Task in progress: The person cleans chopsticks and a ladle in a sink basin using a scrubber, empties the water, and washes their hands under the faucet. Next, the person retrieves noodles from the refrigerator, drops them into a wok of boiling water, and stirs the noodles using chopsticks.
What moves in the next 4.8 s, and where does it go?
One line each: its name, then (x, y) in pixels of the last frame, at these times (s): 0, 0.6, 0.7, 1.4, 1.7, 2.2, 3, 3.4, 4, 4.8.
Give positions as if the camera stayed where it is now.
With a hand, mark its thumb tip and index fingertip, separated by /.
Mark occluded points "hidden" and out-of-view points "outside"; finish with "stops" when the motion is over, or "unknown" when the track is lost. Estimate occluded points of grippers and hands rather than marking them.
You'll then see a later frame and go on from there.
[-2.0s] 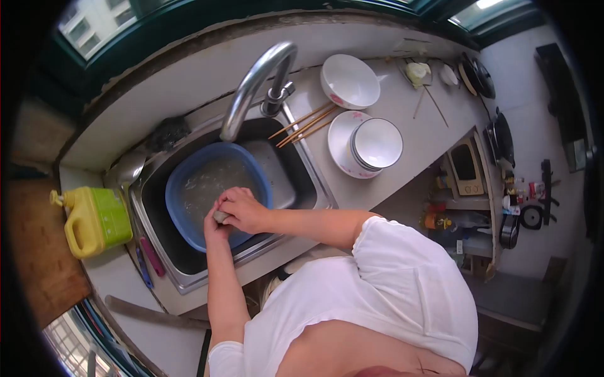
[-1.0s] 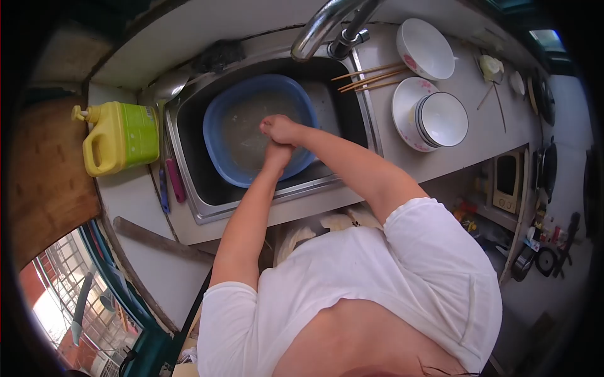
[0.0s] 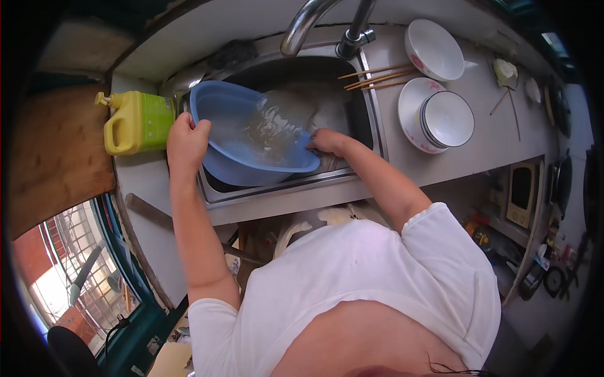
blue plastic basin: (251, 134) (238, 145) (233, 146) (263, 125) stops
grey dishcloth: (326, 160) (306, 186) (307, 187) hidden hidden hidden (381, 107) stops
left hand: (202, 125)/(194, 133) (225, 69)/(203, 84) (211, 80)/(193, 97) (249, 181)/(242, 192) (249, 182)/(237, 186) (265, 170)/(265, 165) (275, 84)/(283, 78) (255, 81)/(267, 68) (262, 85)/(270, 76) (228, 168)/(234, 146)
right hand: (307, 150)/(310, 146) (281, 177)/(281, 179) (283, 176)/(284, 180) (312, 90)/(314, 86) (355, 87)/(359, 83) (373, 133)/(372, 111) (343, 69)/(342, 68) (273, 62)/(264, 71) (309, 102)/(305, 86) (395, 177)/(371, 145)

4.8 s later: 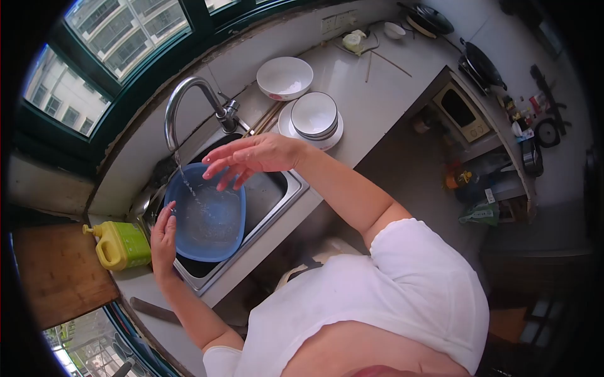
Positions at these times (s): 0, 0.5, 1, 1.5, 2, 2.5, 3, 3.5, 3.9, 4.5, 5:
right refrigerator door with shelves: hidden hidden hidden hidden hidden (558, 260) (558, 260) (558, 260) (549, 293) (551, 289) (557, 304)
left hand: (174, 232)/(173, 219) (354, 213)/(354, 210) (472, 209)/(476, 203) (496, 207)/(497, 208) (505, 206)/(504, 203) (524, 245)/(523, 249) (525, 279)/(525, 280) (536, 294)/(539, 291) (550, 287)/(553, 280) (553, 282)/(555, 277) (544, 310)/(547, 307)
right hand: (241, 169)/(226, 165) (414, 198)/(410, 189) (489, 234)/(488, 236) (498, 236)/(498, 232) (518, 224)/(518, 219) (517, 269)/(516, 269) (527, 296)/(526, 294) (515, 319)/(514, 319) (517, 325)/(517, 324) (529, 314)/(530, 312) (547, 309)/(549, 308)

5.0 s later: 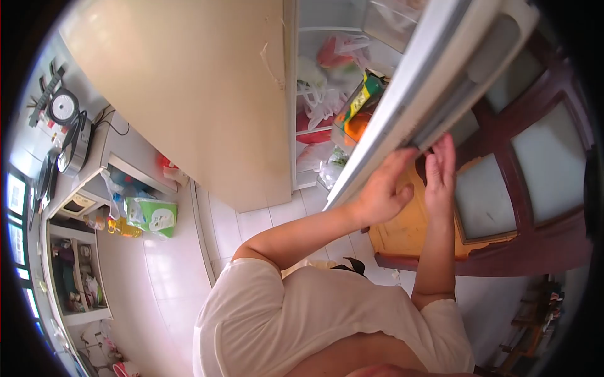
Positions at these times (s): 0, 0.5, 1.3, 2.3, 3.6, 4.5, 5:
right refrigerator door with shelves: (415, 94) (482, 163) (475, 141) (478, 144) (380, 74) stops
beige left refrigerator door: (198, 94) (198, 94) (198, 94) (198, 42) (92, 220) (103, 208) (105, 209)
left hand: (407, 185)/(413, 150) (399, 220)/(406, 217) (319, 169)/(319, 158) (317, 58)/(314, 57) (118, 339)/(87, 326) (124, 310)/(107, 337) (126, 319)/(110, 341)
right hand: (433, 155)/(444, 131) (490, 176)/(503, 168) (475, 179)/(495, 172) (453, 187)/(484, 185) (264, 123)/(265, 103) (235, 91)/(242, 79) (238, 82)/(246, 74)

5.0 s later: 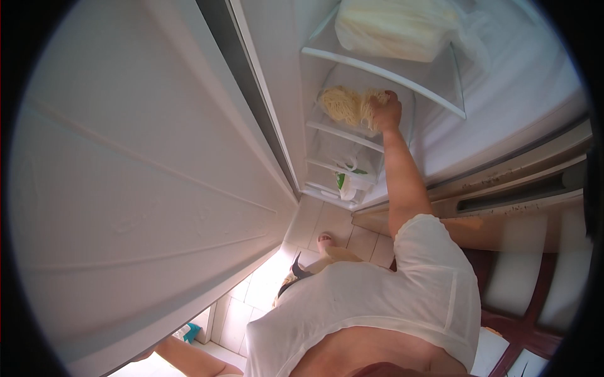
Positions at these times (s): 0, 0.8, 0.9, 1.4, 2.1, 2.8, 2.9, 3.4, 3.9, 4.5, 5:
beige left refrigerator door: (142, 193) (146, 192) (148, 193) (150, 200) (164, 174) (380, 125) (380, 125) (380, 125) (380, 125) hidden hidden
bundle of noodles: (375, 107) (379, 98) (379, 98) (388, 92) (373, 277) (357, 325) (331, 322) (177, 233) (115, 154) (91, 103) (99, 59)
left hand: (137, 332)/(114, 340) (142, 336)/(120, 337) (143, 336)/(121, 338) (141, 343)/(120, 338) (140, 376)/(115, 340) (286, 354)/(287, 343) (268, 351)/(269, 339) (158, 295)/(158, 283) (116, 225)/(118, 218) (85, 168)/(88, 166) (79, 139)/(81, 138)
right hand: (373, 98)/(385, 94) (374, 92)/(390, 87) (374, 92)/(389, 86) (402, 76)/(396, 73) (390, 275)/(371, 265) (367, 320)/(352, 316) (338, 318)/(323, 315) (167, 224)/(163, 226) unknown

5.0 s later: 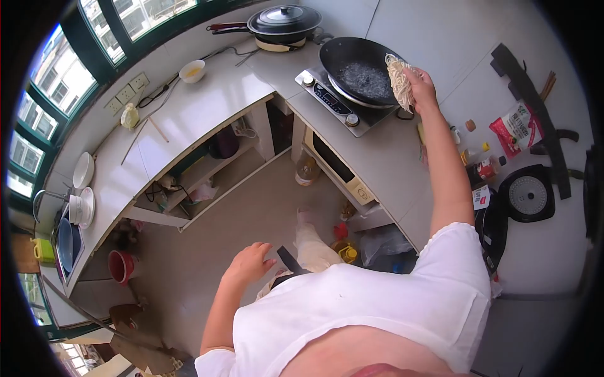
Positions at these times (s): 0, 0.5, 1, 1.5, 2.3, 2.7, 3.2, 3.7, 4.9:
bundle of noodles: (399, 82) (367, 79) (364, 79) (364, 79) (364, 79) (364, 79) (364, 79) (364, 79) (359, 80)
pair of wooden chopsticks: hidden hidden (548, 84) (548, 84) hidden hidden (357, 118) (345, 105) (380, 74)
left hand: (273, 261)/(270, 247) (279, 173)/(275, 164) (280, 180)/(283, 169) (316, 171)/(318, 160) (327, 176)/(320, 170) (316, 179)/(313, 172) (354, 79)/(370, 81) (298, 83)/(320, 81) (261, 150)/(266, 149)
right hand: (406, 69)/(407, 69) (365, 64)/(375, 63) (484, 64)/(480, 69) (546, 97)/(551, 101) (553, 98)/(555, 101) unknown

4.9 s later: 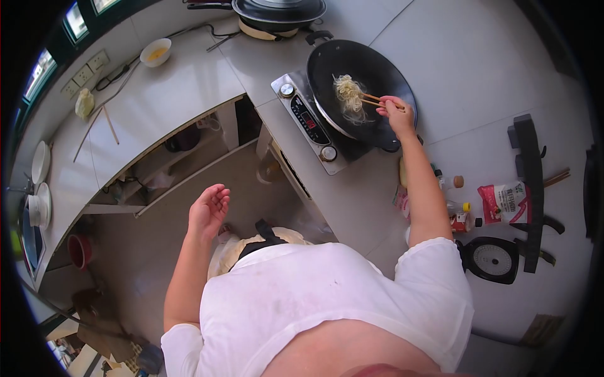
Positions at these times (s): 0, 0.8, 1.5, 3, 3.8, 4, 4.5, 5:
pair of wooden chopsticks: (377, 101) (374, 93) (374, 95) (391, 97) (377, 92) (373, 104) (381, 109) (369, 96)
left hand: (214, 188)/(220, 187) (209, 211)/(213, 208) (198, 215)/(202, 213) (193, 217)/(196, 214) (198, 226)/(201, 224) (201, 226)/(205, 223) (203, 227)/(207, 225) (205, 223)/(210, 222)
right hand: (388, 102)/(382, 101) (382, 89)/(376, 89) (382, 88)/(376, 90) (403, 86)/(397, 90) (384, 84)/(379, 88) (376, 95)/(372, 99) (383, 98)/(379, 102) (372, 86)/(367, 89)

